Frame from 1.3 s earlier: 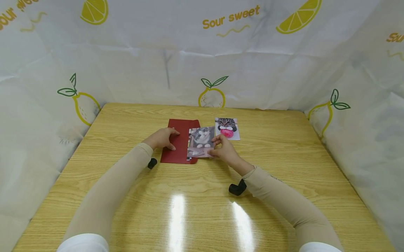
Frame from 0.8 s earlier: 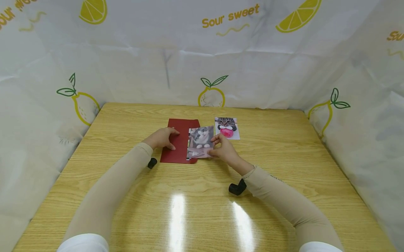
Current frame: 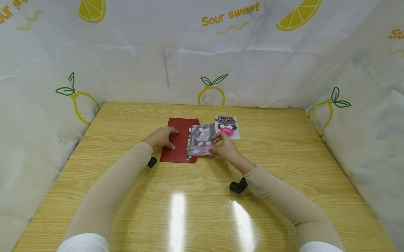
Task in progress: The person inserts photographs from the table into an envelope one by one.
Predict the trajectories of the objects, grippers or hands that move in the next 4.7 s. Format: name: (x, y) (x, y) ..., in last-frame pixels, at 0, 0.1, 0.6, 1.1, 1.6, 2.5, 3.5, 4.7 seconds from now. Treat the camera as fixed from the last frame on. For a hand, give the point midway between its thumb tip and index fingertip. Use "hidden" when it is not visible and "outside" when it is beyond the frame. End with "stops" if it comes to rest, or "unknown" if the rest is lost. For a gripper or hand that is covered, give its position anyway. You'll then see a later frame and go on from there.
photo of grey and white kitten: (203, 139) (204, 138) (204, 138) (202, 141) (202, 143) (198, 144) (195, 143) (194, 142)
right hand: (216, 145) (217, 144) (217, 144) (216, 146) (214, 148) (210, 145) (206, 142) (200, 142)

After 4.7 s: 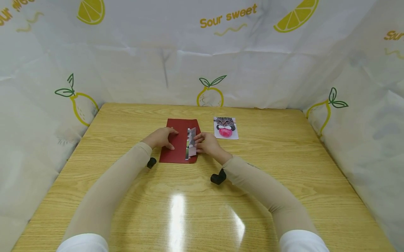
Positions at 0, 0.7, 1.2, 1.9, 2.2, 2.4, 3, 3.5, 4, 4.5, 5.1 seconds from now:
right hand: (199, 143) (197, 142) (197, 142) (195, 143) (194, 144) (194, 144) (193, 144) (193, 145) (198, 137) (227, 122) (242, 129)

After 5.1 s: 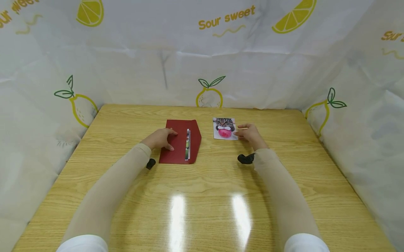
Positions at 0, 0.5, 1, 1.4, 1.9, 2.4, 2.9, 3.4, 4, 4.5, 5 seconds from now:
photo of tabby cat with pink bubble: (225, 129) (225, 128) (224, 128) (224, 127) (224, 122) (211, 127) (203, 137) (201, 139) (199, 141) (198, 143) (197, 144)
right hand: (241, 130) (239, 133) (238, 134) (239, 128) (237, 126) (225, 132) (217, 142) (215, 145) (213, 146) (212, 148) (211, 149)

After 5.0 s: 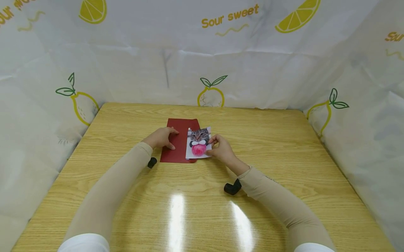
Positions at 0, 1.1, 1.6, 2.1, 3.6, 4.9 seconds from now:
right hand: (212, 148) (213, 143) (210, 145) (208, 146) (203, 143) (198, 142)

